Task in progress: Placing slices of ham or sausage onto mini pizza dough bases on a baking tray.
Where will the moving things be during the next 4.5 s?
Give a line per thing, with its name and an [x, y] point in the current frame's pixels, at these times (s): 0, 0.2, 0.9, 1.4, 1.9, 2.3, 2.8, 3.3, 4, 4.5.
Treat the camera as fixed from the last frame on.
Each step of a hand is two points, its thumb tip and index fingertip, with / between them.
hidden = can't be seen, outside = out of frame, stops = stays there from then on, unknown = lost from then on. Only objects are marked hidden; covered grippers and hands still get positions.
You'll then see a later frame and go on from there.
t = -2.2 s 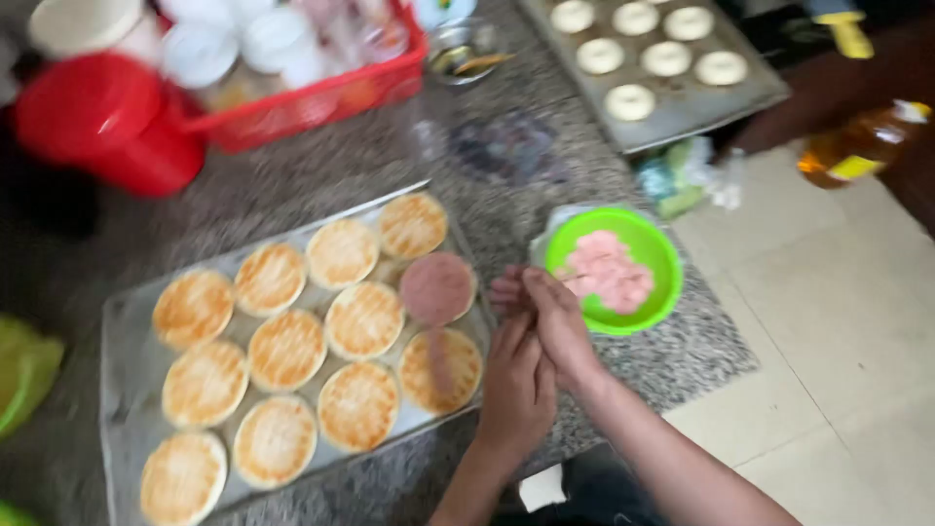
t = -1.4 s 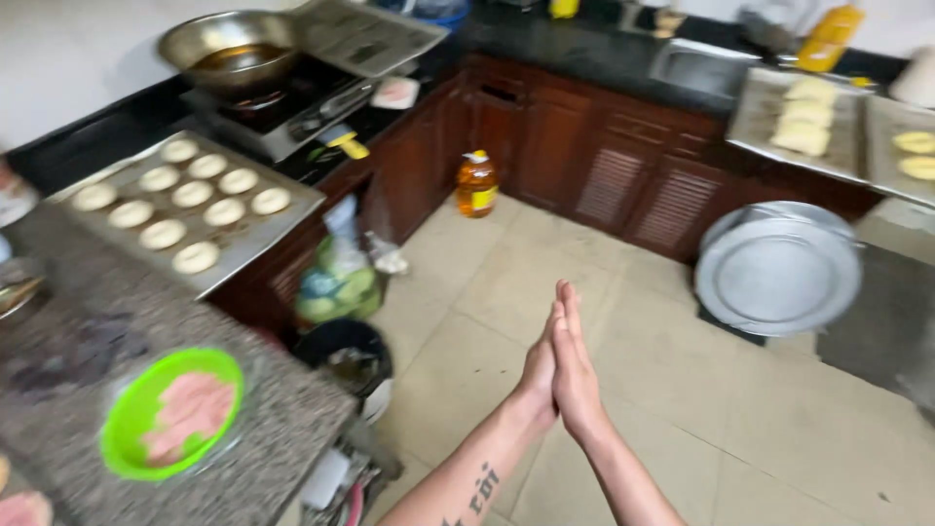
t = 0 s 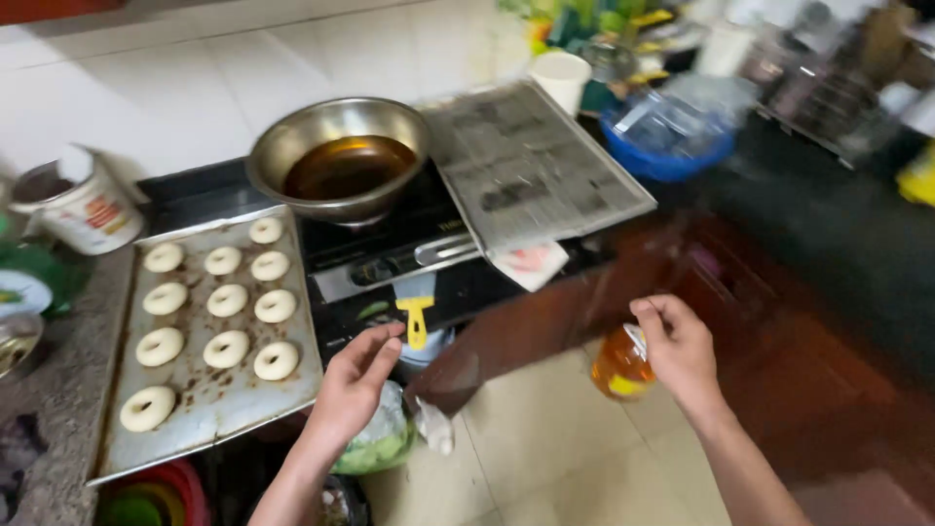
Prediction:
left hand: [396, 346]/[404, 330] [385, 286]/[380, 270] [372, 142]/[351, 130] [366, 145]/[344, 137] [331, 100]/[315, 103] [278, 189]/[282, 198] outside unknown
right hand: [639, 310]/[633, 308] [577, 235]/[573, 232] [474, 118]/[469, 112] [463, 118]/[458, 117] [454, 117]/[451, 114] [339, 204]/[325, 214] outside unknown

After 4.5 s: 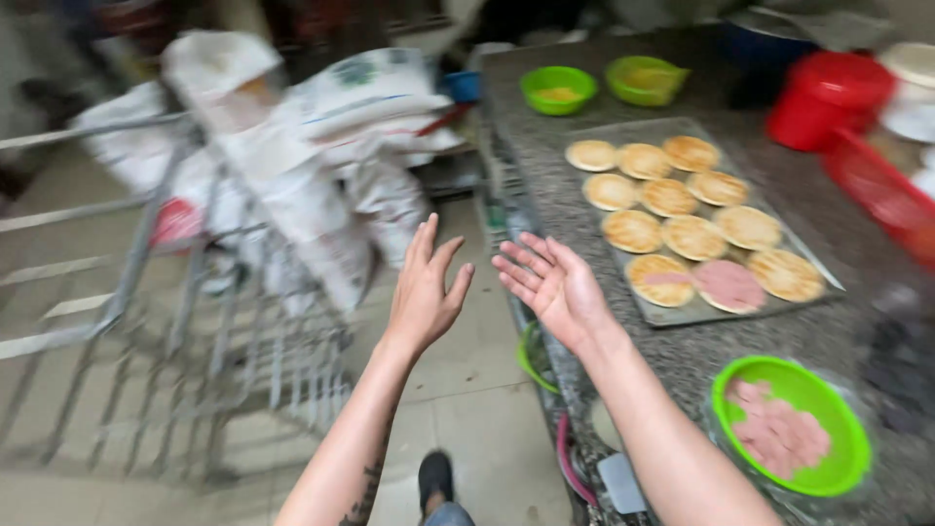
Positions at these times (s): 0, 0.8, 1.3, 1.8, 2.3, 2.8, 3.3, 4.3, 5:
handful of pink sausage slices: hidden hidden hidden hidden hidden [789, 422] [824, 427] [762, 325] [770, 334]
left hand: [470, 269]/[460, 242] [705, 313]/[720, 307] [764, 408]/[763, 380] [769, 409]/[779, 389] [774, 394]/[796, 407] [758, 394]/[761, 404] [792, 351]/[799, 360] [717, 241]/[709, 245] [755, 275]/[749, 281]
right hand: [552, 238]/[525, 235] [896, 473]/[890, 466] [765, 416]/[806, 404] [752, 429]/[752, 422] [762, 401]/[762, 408] [791, 411]/[789, 409] [851, 415]/[820, 406] [789, 313]/[775, 319] [785, 325]/[780, 329]

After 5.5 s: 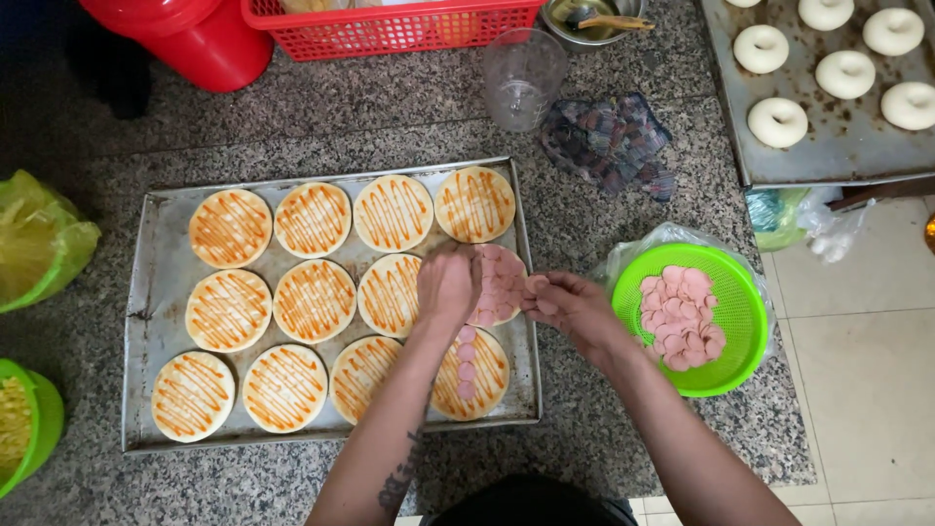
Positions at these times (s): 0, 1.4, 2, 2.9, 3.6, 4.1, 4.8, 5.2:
handful of pink sausage slices: [542, 298] [499, 370] [513, 379] [517, 382] [501, 379] [483, 391] [505, 358] [512, 348]
left hand: [477, 261]/[473, 264] [424, 388]/[417, 402] [471, 437]/[467, 439] [463, 413]/[456, 409] [452, 436]/[464, 429] [458, 380]/[451, 381] [423, 361]/[420, 370] [456, 350]/[453, 358]
right hand: [537, 281]/[534, 279] [491, 352]/[488, 345] [500, 362]/[502, 365] [506, 364]/[503, 366] [501, 362]/[493, 365] [472, 362]/[475, 388] [490, 338]/[496, 334] [504, 330]/[502, 330]

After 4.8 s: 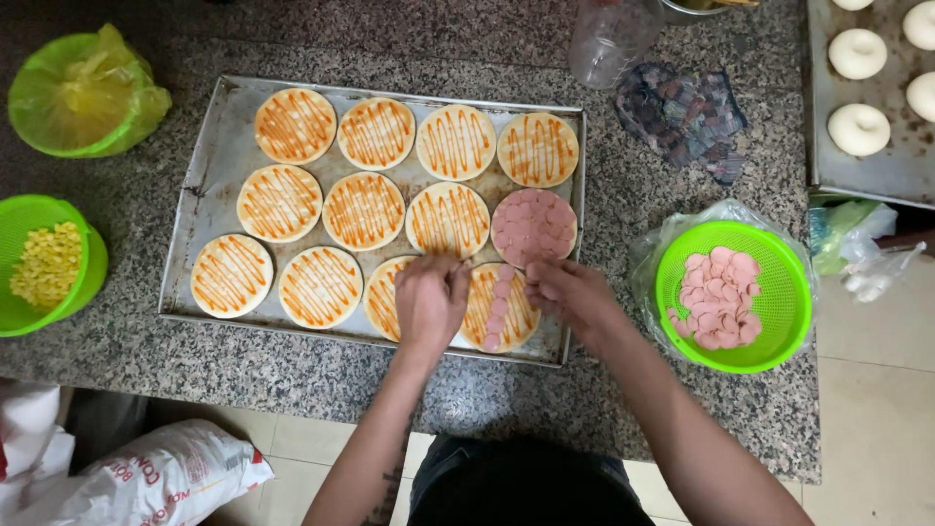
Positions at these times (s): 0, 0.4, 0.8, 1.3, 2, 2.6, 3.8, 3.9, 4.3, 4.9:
handful of pink sausage slices: [542, 288] [550, 281] [548, 280] [538, 278] [518, 278] [527, 283] [511, 288] [513, 286] [514, 284] [504, 290]
left hand: [465, 272]/[459, 280] [495, 273]/[489, 280] [489, 270]/[480, 273] [487, 267]/[475, 265] [504, 276]/[504, 268] [472, 276]/[469, 278] [443, 275]/[438, 281] [440, 279]/[435, 287] [460, 284]/[450, 285] [466, 281]/[452, 291]
right hand: [534, 263]/[536, 266] [548, 261]/[542, 265] [545, 260]/[543, 263] [532, 257]/[526, 263] [520, 263]/[515, 266] [530, 271]/[518, 262] [509, 283]/[507, 271] [510, 277]/[509, 270] [512, 271]/[512, 274] [507, 274]/[501, 277]

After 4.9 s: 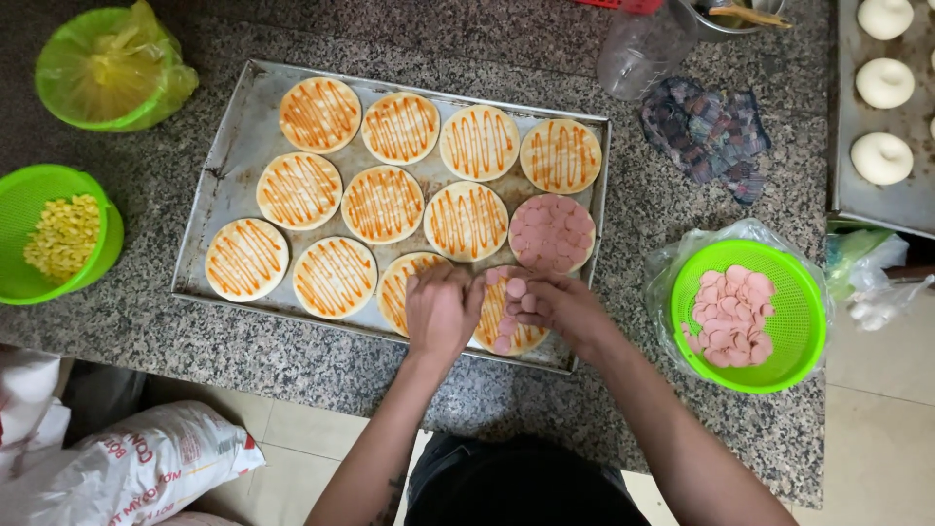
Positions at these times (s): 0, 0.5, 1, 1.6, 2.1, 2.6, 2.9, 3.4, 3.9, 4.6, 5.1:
handful of pink sausage slices: [522, 295] [521, 300] [525, 300] [519, 305] [514, 308] [530, 300] [531, 304] [529, 306] [519, 312] [541, 308] [543, 310]
left hand: [483, 284]/[468, 293] [457, 291]/[451, 296] [469, 302]/[459, 301] [501, 300]/[492, 295] [488, 306]/[488, 304] [472, 317]/[467, 320] [471, 314]/[462, 314] [473, 315]/[466, 310] [491, 307]/[484, 299] [470, 319]/[468, 329] [482, 331]/[473, 337]
right hand: [526, 280]/[519, 282] [526, 297]/[513, 285] [523, 294]/[515, 279] [522, 274]/[513, 271] [508, 307]/[496, 269] [534, 283]/[518, 275] [536, 277]/[520, 276] [531, 279]/[518, 274] [524, 283]/[513, 278] [542, 276]/[527, 279] [540, 279]/[525, 281]

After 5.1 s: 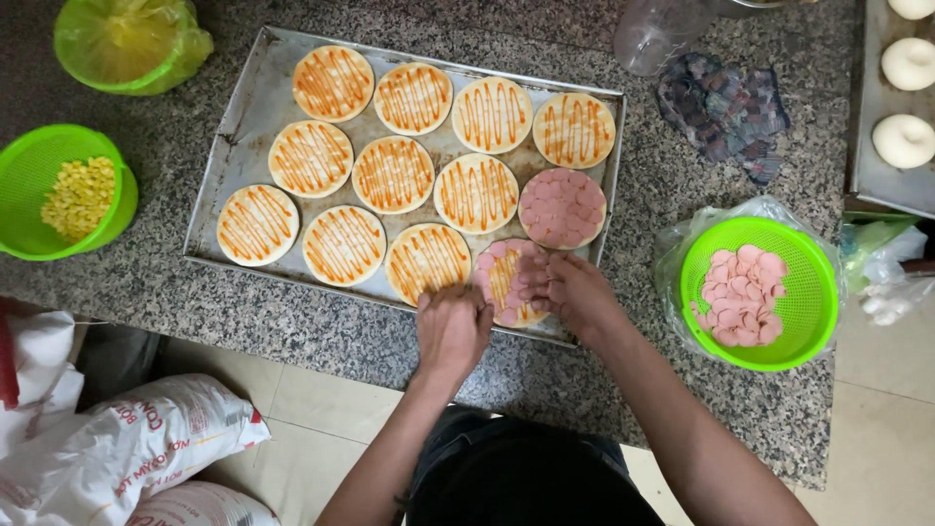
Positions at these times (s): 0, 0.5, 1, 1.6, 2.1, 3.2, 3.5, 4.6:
handful of pink sausage slices: [552, 289] [552, 289] [544, 277] [542, 266] [548, 261] [566, 265] [559, 267] [531, 276]
left hand: [490, 309]/[481, 315] [491, 302]/[479, 313] [547, 289]/[530, 285] [533, 268]/[536, 260] [526, 268]/[526, 264] [515, 257]/[504, 254] [544, 275]/[549, 267] [528, 280]/[524, 284]
right hand: [550, 258]/[535, 260] [549, 253]/[527, 259] [543, 243]/[540, 254] [548, 242]/[537, 253] [557, 244]/[546, 250] [569, 258]/[571, 249] [562, 260]/[563, 255] [541, 273]/[536, 268]

